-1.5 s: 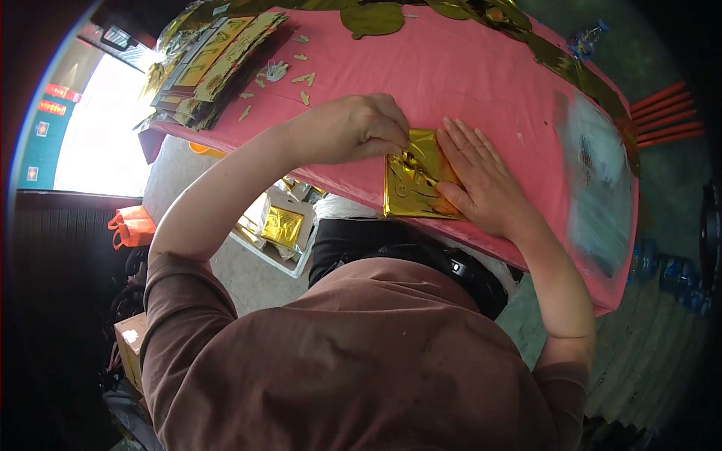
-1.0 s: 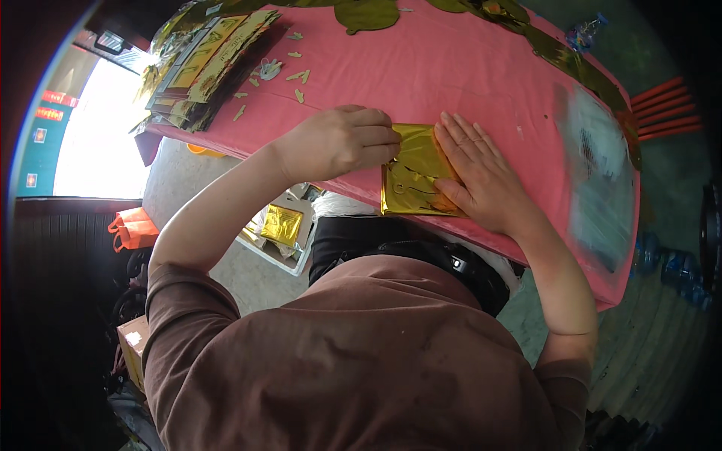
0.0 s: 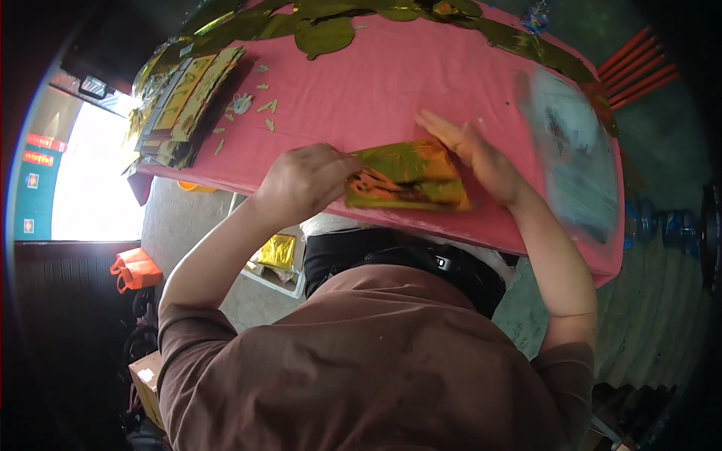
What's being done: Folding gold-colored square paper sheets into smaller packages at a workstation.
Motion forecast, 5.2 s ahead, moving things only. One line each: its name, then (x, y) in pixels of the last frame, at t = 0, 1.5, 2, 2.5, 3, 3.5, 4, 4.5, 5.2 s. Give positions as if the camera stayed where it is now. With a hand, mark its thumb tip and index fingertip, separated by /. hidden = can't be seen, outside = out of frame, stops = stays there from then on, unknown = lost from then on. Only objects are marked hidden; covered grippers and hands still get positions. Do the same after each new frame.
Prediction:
folded gold foil sheet: (406, 177) (426, 79) (429, 81) (428, 82) (427, 82) (427, 84) (462, 60) (475, 59) (461, 64)
cardboard backing card with printed front: (184, 99) (184, 99) (184, 99) (184, 102) (184, 101) (184, 91) (170, 54) (354, 136) (354, 136)
small white string bundle: (240, 104) (240, 104) (240, 104) (240, 104) (240, 104) (240, 104) hidden hidden (255, 114)
left hand: (339, 186)/(359, 165) (355, 85)/(364, 96) (253, 80)/(249, 74) (220, 91)/(213, 95) (221, 91)/(213, 94) (204, 82)/(196, 85) (135, 43)/(136, 31) (275, 99)/(267, 91) (244, 118)/(243, 126)
right hand: (454, 139)/(425, 118) (439, 116)/(438, 114) (445, 117)/(443, 116) (446, 117)/(443, 116) (446, 119)/(441, 117) (445, 118)/(441, 117) (470, 102)/(465, 99) (486, 98)/(482, 98) (476, 103)/(474, 104)

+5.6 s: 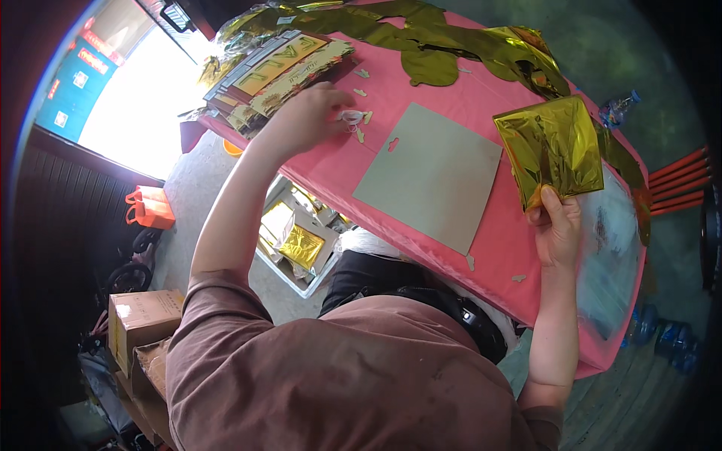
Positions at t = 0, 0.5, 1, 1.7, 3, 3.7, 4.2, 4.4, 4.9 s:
folded gold foil sheet: (549, 149) (550, 151) (552, 152) (485, 162) hidden (491, 190) (489, 190) stops
cardboard backing card with printed front: (430, 176) (430, 176) (430, 176) (430, 176) (430, 176) (430, 176) (468, 187) stops
small white string bundle: (352, 117) (366, 82) (427, 162) hidden hidden hidden hidden hidden hidden
left hand: (341, 115)/(343, 104) (362, 82)/(357, 87) (416, 163)/(424, 155) (418, 179)/(422, 163) unknown
right hand: (547, 188)/(545, 189) (547, 188)/(544, 189) (547, 188)/(543, 186) (508, 188)/(504, 190) (509, 206)/(524, 175) (515, 236)/(543, 196) (500, 200)/(506, 170) (487, 201)/(503, 166) (480, 204)/(500, 169)

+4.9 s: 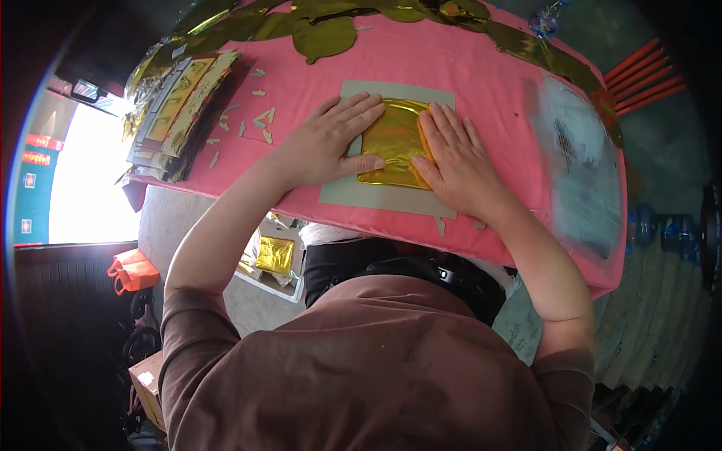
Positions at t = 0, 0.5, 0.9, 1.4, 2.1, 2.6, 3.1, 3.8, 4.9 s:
folded gold foil sheet: (398, 142) (424, 145) (469, 153) (470, 153) (456, 151) stops
cardboard backing card with printed front: (391, 145) (405, 144) (454, 150) (451, 151) (445, 148) stops
clear plastic bag with printed text: hidden hidden hidden hidden (572, 165) (597, 173) (498, 17) (353, 62) (349, 108)
left hand: (380, 163)/(379, 104) (390, 163)/(395, 105) unknown
right hand: (418, 157)/(429, 113) (493, 113)/(481, 98) (459, 145)/(469, 110) (453, 145)/(469, 109) (445, 153)/(463, 107) (447, 149)/(460, 113) (448, 146)/(465, 111) unknown

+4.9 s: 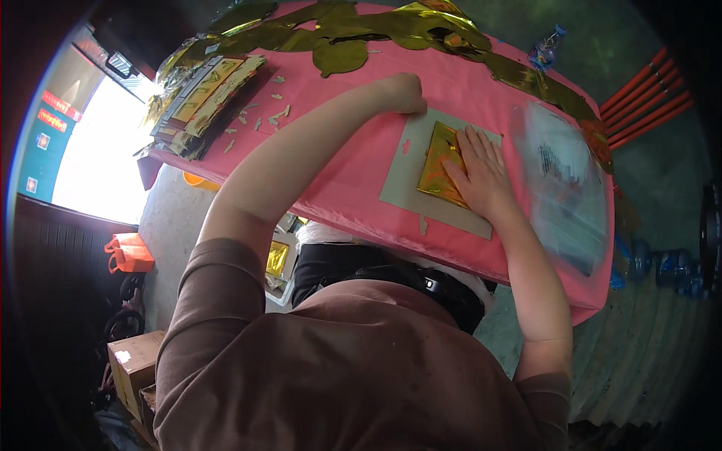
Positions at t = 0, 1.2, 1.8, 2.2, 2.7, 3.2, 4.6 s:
clear plastic bag with printed text: (355, 122) (329, 125) (328, 132) (327, 131) (328, 132) (333, 129) (346, 130)
left hand: (421, 109)/(414, 107) (383, 96)/(377, 86) (390, 120)/(382, 102) (387, 114)/(380, 106) (393, 120)/(385, 109) (394, 107)/(386, 102) (398, 134)/(389, 128)

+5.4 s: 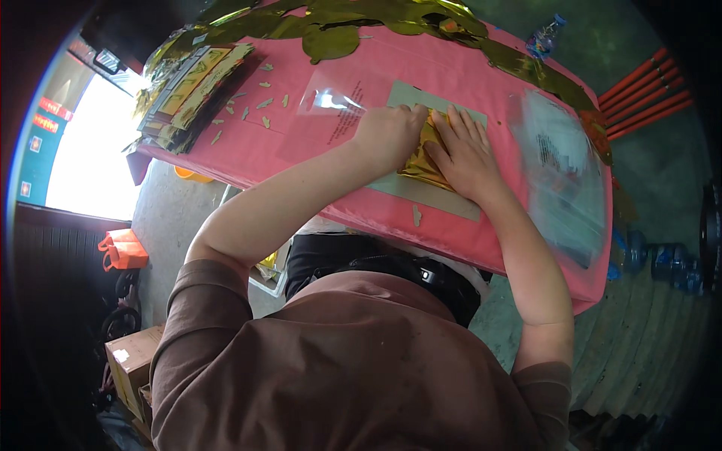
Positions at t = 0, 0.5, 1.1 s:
right hand: (429, 145)/(440, 112) (468, 197)/(472, 127) (478, 204)/(473, 128)

